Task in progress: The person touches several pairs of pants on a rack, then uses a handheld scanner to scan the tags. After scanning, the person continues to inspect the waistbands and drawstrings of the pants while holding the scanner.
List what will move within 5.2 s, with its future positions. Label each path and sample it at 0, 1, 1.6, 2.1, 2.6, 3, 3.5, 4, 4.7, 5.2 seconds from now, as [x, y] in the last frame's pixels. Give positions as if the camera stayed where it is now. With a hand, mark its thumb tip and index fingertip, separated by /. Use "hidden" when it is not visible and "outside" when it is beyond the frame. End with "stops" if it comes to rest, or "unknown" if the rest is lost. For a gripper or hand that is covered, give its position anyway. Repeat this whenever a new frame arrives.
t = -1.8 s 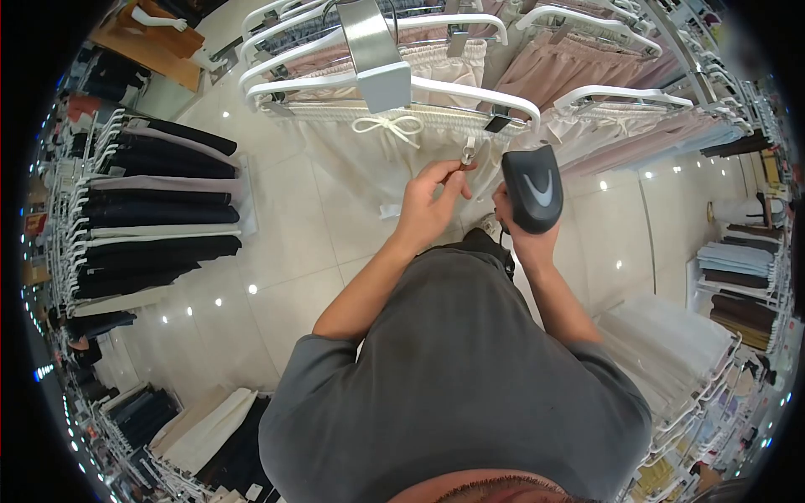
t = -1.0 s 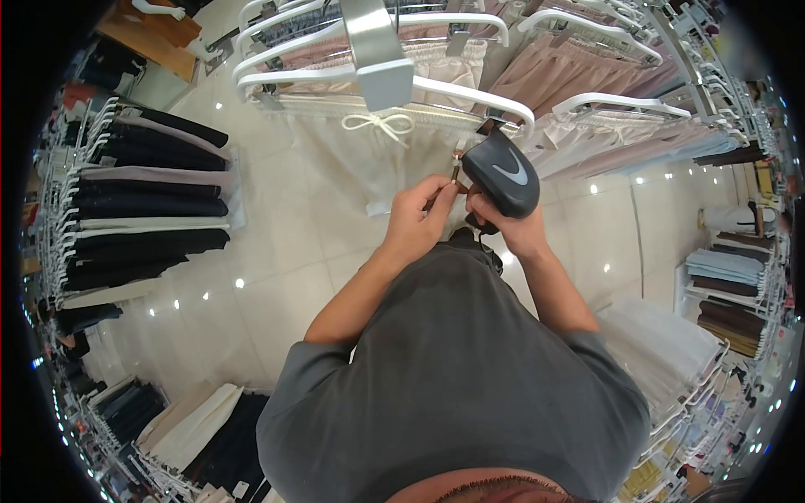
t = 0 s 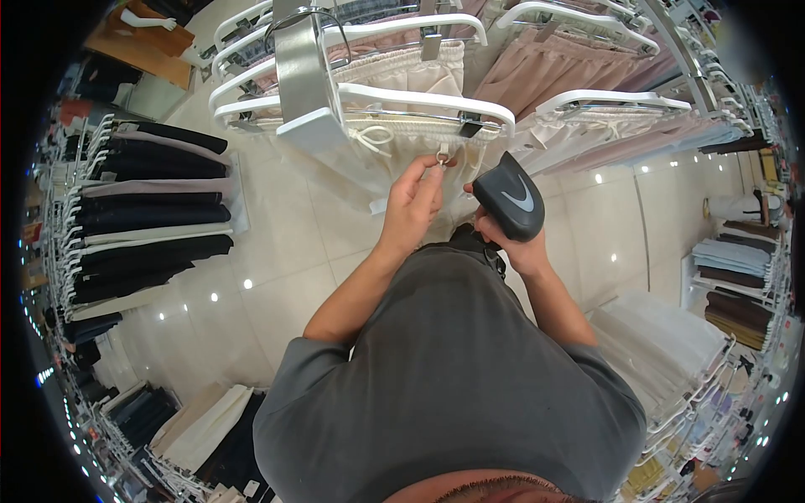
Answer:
black handheld barcode scanner: [509, 199] [503, 209] [502, 215] [503, 215] [499, 217] [498, 219] [495, 221] [471, 230] [460, 238] [465, 238]
left hand: [437, 170]/[454, 163] [438, 174]/[454, 179] [446, 177]/[457, 178] [436, 176]/[459, 179] [433, 172]/[447, 179] [434, 169]/[448, 180] [434, 188]/[451, 188] [412, 202]/[418, 191] [380, 175]/[377, 165] [375, 173]/[390, 168]
right hand: [480, 221]/[480, 190] [476, 227]/[479, 211] [474, 241]/[481, 210] [474, 241]/[482, 213] [472, 242]/[480, 214] [472, 244]/[479, 216] [469, 246]/[477, 218] [448, 256]/[456, 228] [438, 265]/[443, 237] [442, 261]/[446, 237]

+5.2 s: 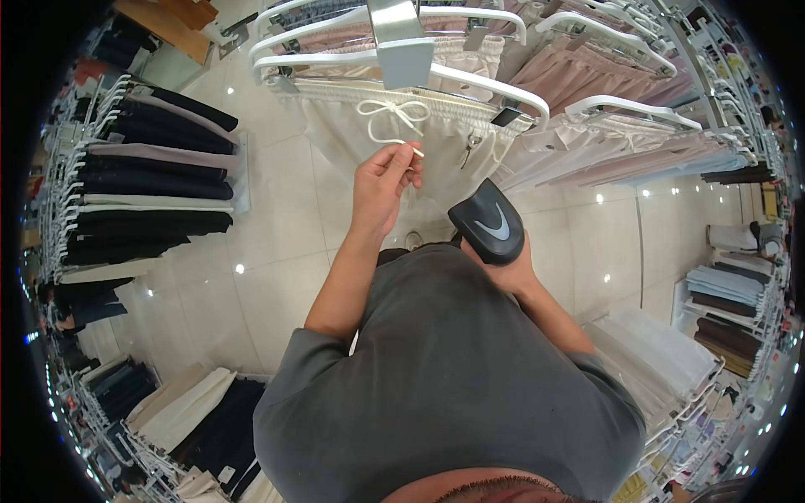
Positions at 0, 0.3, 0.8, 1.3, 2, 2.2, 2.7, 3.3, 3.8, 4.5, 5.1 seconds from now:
black handheld barcode scanner: [487, 224] [491, 223] [493, 223] [497, 223] [489, 223] [488, 226] [485, 234] [517, 233] [538, 234] [543, 253] [559, 243]
left hand: [405, 149]/[420, 148] [410, 135]/[413, 131] [427, 136]/[423, 132] [422, 136]/[429, 134] [422, 139]/[429, 135] [415, 136]/[426, 136] [445, 161]/[447, 154] [468, 175]/[466, 170] [474, 180]/[472, 177] [461, 194]/[469, 200] [475, 192]/[479, 213]
right hand: [462, 245]/[468, 221] [466, 245]/[472, 218] [468, 248]/[475, 218] [471, 246]/[479, 215] [464, 247]/[473, 216] [463, 246]/[472, 224] [459, 254]/[468, 228] [494, 253]/[504, 232] [520, 257]/[524, 236] [527, 275]/[530, 257] [546, 270]/[548, 252]

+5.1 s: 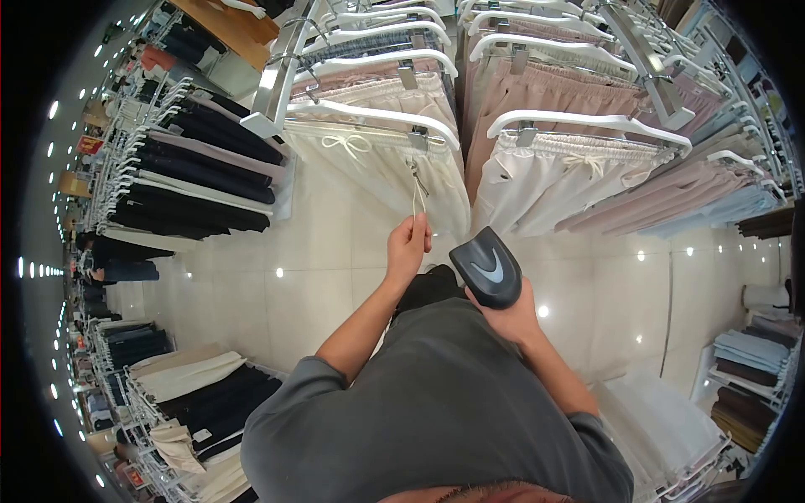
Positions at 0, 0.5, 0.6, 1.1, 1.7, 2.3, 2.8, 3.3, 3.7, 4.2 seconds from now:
black handheld barcode scanner: [487, 269] [452, 268] [450, 269] [444, 293] [457, 286] [449, 268] [444, 235] [449, 235] [503, 248] [546, 252]
cream drawstring pants on hanger: [372, 171] [372, 171] [372, 171] [372, 171] [387, 170] [388, 170] [400, 162] [391, 169] [387, 175] [454, 210]
left hand: [422, 216]/[428, 236] [425, 219]/[430, 213] [416, 219]/[415, 208] [358, 158]/[359, 134] [326, 139]/[348, 116] [319, 139]/[342, 109] [337, 133]/[350, 106] [306, 119]/[323, 100] [288, 135]/[319, 115] [398, 175]/[428, 157]
right hand: [467, 293]/[475, 277] [440, 295]/[445, 275] [438, 295]/[442, 275] [436, 318]/[436, 298] [444, 309]/[448, 290] [434, 292]/[439, 272] [434, 257]/[434, 238] [443, 254]/[437, 236] [500, 270]/[492, 248] [548, 274]/[539, 245]

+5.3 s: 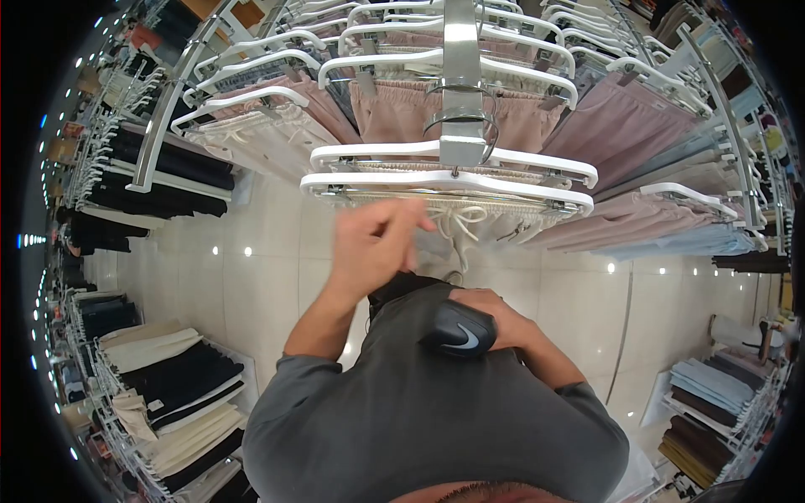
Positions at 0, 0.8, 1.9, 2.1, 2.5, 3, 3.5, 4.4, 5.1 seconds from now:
black handheld barcode scanner: [459, 331] [447, 309] [253, 265] [247, 255] [269, 248] [335, 307] [465, 341] [485, 304] [523, 254]
cream drawstring pants on hanger: [453, 223] [453, 223] [453, 223] [453, 223] [453, 223] [453, 223] [452, 240] [450, 184] [449, 179]
off-white drawstring pants on hanger: [434, 172] [488, 168] [257, 194] [259, 195] [268, 192] stops
left hand: [408, 205]/[423, 226] [420, 131]/[410, 118] [169, 171]/[173, 168] [177, 169]/[179, 166] [155, 216]/[152, 211] [346, 267]/[353, 262] [448, 202]/[470, 184] [432, 115]/[461, 105] [460, 217]/[469, 201]
right hand: [457, 349]/[447, 312] [447, 332]/[427, 287] [248, 298]/[252, 253] [242, 285]/[255, 242] [267, 275]/[280, 252] [352, 346]/[341, 313] [502, 374]/[458, 354] [483, 349]/[478, 331] [501, 297]/[504, 260]

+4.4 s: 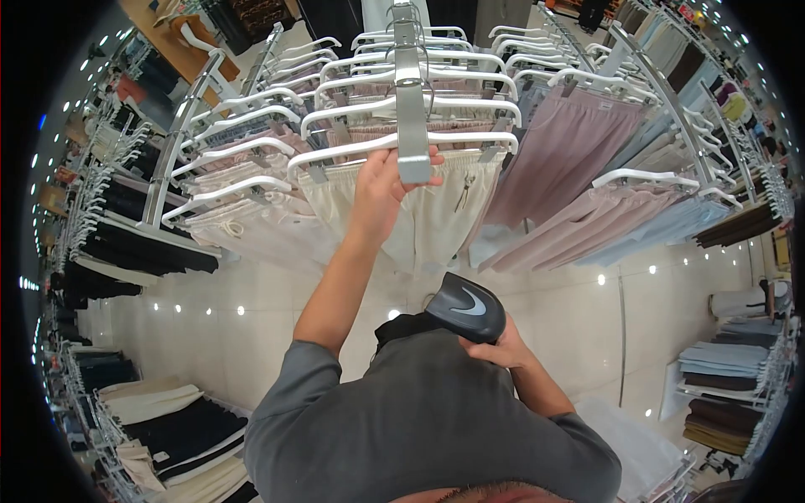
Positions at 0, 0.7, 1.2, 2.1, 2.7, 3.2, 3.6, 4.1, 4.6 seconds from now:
black handheld barcode scanner: [467, 309] [493, 260] [560, 269] [656, 277] [663, 279] [662, 286] [642, 290] [579, 303] [517, 304]
dusty pink pants on hanger: [591, 228] [591, 228] [591, 228] [620, 216] [635, 214] [625, 224] [610, 229] [528, 234] [436, 230]
left hand: [396, 151]/[419, 140] [434, 239]/[442, 224] [522, 236]/[530, 230] [676, 205]/[666, 177] [691, 205]/[681, 180] [669, 210]/[657, 193] [647, 217]/[638, 199] [545, 226]/[534, 190] [417, 218]/[424, 177]
right hand: [471, 350]/[465, 336] [480, 301]/[477, 268] [546, 307]/[542, 278] [644, 305]/[644, 271] [661, 311]/[642, 279] [664, 310]/[656, 280] [643, 311]/[638, 288] [586, 329]/[567, 301] [517, 331]/[501, 305]

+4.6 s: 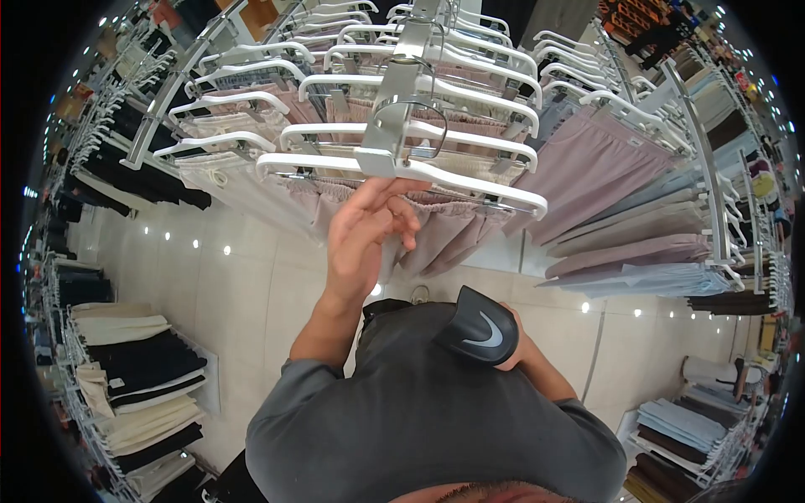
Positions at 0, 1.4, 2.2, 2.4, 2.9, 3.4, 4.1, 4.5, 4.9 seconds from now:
black handheld barcode scanner: [479, 327] [414, 287] [444, 290] [478, 299] [580, 316] [606, 315] [598, 310] [588, 297] [566, 277]
cream drawstring pants on hanger: [440, 165] [382, 153] [463, 163] [510, 189] [568, 249] [618, 247] [606, 227] [603, 238] [603, 238]
left hand: [383, 214]/[407, 169] [442, 332]/[453, 292] [471, 332]/[483, 295] [505, 341]/[518, 308] [598, 348]/[606, 328] [621, 341]/[630, 309] [614, 337]/[624, 304] [608, 326]/[613, 299] [584, 319]/[585, 288]
right hand: [472, 355]/[461, 324] [471, 146]/[467, 130] [530, 143]/[533, 126] [591, 181]/[594, 169] [638, 251]/[639, 243] [681, 241]/[683, 234] [683, 222]/[685, 205] [687, 256]/[695, 249] [574, 319]/[578, 261]

